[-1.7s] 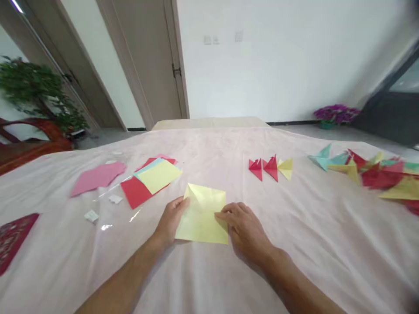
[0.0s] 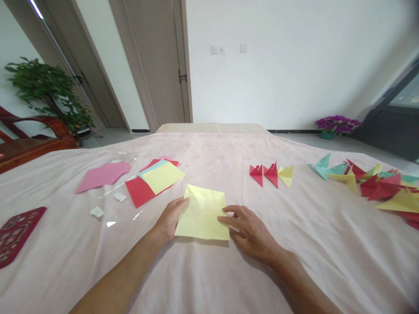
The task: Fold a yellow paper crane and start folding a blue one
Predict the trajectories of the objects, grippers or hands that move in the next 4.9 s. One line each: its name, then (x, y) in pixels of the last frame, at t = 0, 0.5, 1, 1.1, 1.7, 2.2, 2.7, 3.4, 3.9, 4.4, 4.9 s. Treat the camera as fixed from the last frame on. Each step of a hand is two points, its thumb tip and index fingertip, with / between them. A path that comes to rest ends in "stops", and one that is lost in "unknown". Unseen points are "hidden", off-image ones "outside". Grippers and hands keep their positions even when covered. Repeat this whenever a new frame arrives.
yellow origami paper: (203, 214) (210, 211) (213, 213) (212, 214) (219, 225) (222, 220) (226, 230) (229, 216) (227, 223) (223, 234) (222, 234)
left hand: (195, 201)/(198, 203) (207, 198)/(212, 203) (213, 205)/(215, 214) (213, 205)/(216, 214) (217, 211)/(224, 223) (224, 228)/(225, 210) (222, 232)/(229, 216) (207, 227)/(212, 213) (211, 223)/(209, 223) (220, 221)/(216, 221) (223, 216)/(218, 218)
right hand: (237, 230)/(219, 221) (229, 217)/(222, 217) (222, 211)/(223, 214) (224, 211)/(223, 214) (229, 207)/(226, 203) (229, 208)/(227, 195) (230, 213)/(226, 209) (241, 200)/(244, 202) (233, 208)/(235, 210) (225, 217)/(226, 218) (223, 216)/(220, 202)

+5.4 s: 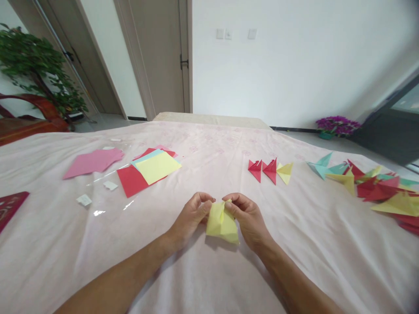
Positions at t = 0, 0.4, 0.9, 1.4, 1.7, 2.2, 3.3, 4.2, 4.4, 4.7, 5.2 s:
yellow origami paper: (222, 222) (227, 219) (219, 209) (210, 195) (212, 191) (219, 193) (209, 187) (214, 190) (213, 189) (210, 188) (214, 194)
left hand: (212, 200)/(213, 202) (220, 216)/(211, 210) (210, 201)/(207, 205) (201, 194)/(201, 193) (203, 196)/(204, 194) (215, 202)/(212, 199) (213, 198)/(211, 194) (212, 198)/(212, 197) (210, 197)/(208, 195) (206, 195)/(203, 192) (207, 195)/(209, 195)
right hand: (226, 203)/(225, 203) (232, 197)/(231, 198) (239, 193)/(232, 187) (216, 213)/(212, 205) (219, 201)/(219, 202) (225, 195)/(228, 204) (218, 201)/(229, 184) (218, 202)/(224, 188) (216, 204)/(222, 187) (222, 202)/(228, 186) (227, 208)/(226, 193)

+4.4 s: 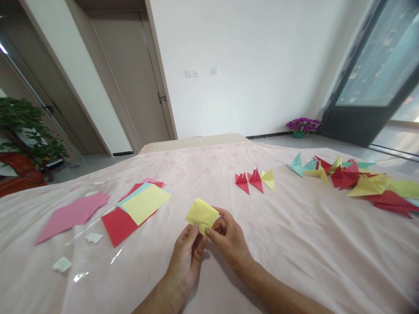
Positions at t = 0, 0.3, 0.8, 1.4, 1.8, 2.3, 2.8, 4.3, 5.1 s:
yellow origami paper: (202, 215) (199, 213) (203, 219) (206, 220) (207, 222) (205, 221) (207, 224) (208, 222) (207, 220)
left hand: (200, 224)/(199, 222) (196, 222)/(193, 220) (197, 222)/(200, 221) (202, 226)/(204, 223) (204, 227)/(206, 225) (202, 225)/(205, 223) (203, 224)/(206, 224) (202, 231)/(203, 225) (204, 233)/(204, 224)
right hand: (207, 229)/(211, 210) (213, 226)/(215, 207) (217, 232)/(213, 216) (217, 232)/(214, 220) (218, 233)/(214, 216) (218, 232)/(214, 230) (215, 229)/(213, 232) (215, 226)/(217, 232) (210, 223)/(211, 222)

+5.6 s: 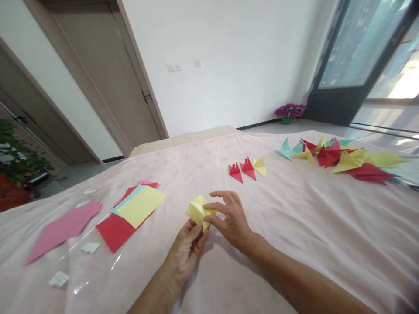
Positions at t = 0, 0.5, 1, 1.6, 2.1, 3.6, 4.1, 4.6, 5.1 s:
yellow origami paper: (199, 211) (196, 212) (197, 216) (199, 214) (198, 215) (204, 217) (203, 215) (203, 216) (205, 220)
left hand: (203, 223)/(200, 212) (208, 224)/(203, 221) (209, 224)/(201, 207) (208, 226)/(206, 219) (205, 224)/(205, 221) (209, 224)/(208, 222) (210, 224)/(209, 220) (211, 224)/(208, 220) (214, 229)/(211, 224)
right hand: (207, 214)/(205, 208) (208, 220)/(200, 213) (208, 226)/(201, 225) (213, 220)/(206, 221) (209, 219)/(210, 223) (213, 216)/(211, 219) (214, 214)/(211, 221) (219, 222)/(214, 225) (217, 218)/(212, 222)

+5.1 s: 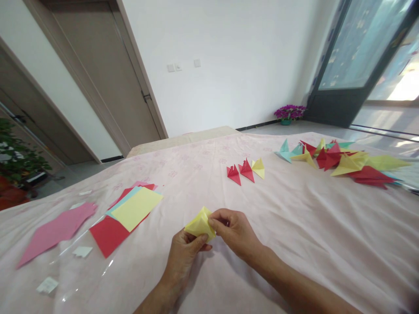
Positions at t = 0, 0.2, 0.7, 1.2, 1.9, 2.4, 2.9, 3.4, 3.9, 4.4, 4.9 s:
yellow origami paper: (200, 224) (202, 226) (203, 228) (208, 230) (205, 231) (205, 230) (204, 231) (201, 233) (199, 233) (196, 226) (199, 228)
left hand: (209, 234)/(207, 228) (211, 235)/(208, 229) (212, 236)/(211, 230) (211, 241)/(213, 232) (206, 237)/(206, 228) (205, 238)/(205, 228) (205, 236)/(207, 226) (200, 237)/(201, 230) (199, 237)/(200, 230) (196, 229)/(195, 224) (197, 232)/(196, 231)
right hand: (212, 222)/(208, 227) (213, 221)/(209, 223) (214, 217)/(212, 222) (216, 215)/(213, 212) (218, 224)/(211, 217) (218, 225)/(209, 216) (215, 222)/(211, 221) (215, 231)/(213, 231) (216, 223)/(212, 223) (214, 225)/(213, 220) (211, 225)/(213, 220)

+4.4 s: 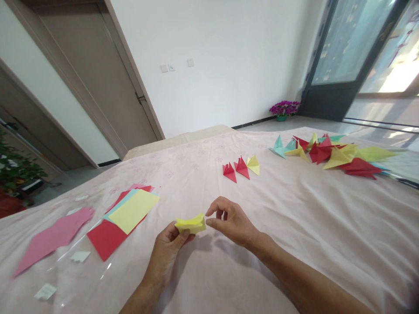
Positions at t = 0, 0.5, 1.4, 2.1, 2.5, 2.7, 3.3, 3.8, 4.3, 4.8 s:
yellow origami paper: (192, 224) (194, 226) (198, 237) (199, 236) (195, 230) (195, 229) (195, 228) (195, 223) stops
left hand: (191, 228)/(191, 223) (192, 230)/(192, 229) (187, 246)/(195, 240) (184, 243)/(192, 238) (187, 233)/(188, 231) (188, 233)/(188, 231) (191, 232)/(190, 230) (193, 229)/(190, 227) (198, 226)/(195, 220) (199, 227)/(201, 223)
right hand: (209, 222)/(208, 218) (206, 222)/(208, 218) (209, 225)/(207, 222) (214, 214)/(213, 219) (209, 219)/(208, 216) (207, 221)/(206, 216) (205, 220)/(208, 217) (207, 215)/(204, 205) (199, 226)/(200, 207) (202, 220)/(202, 203)

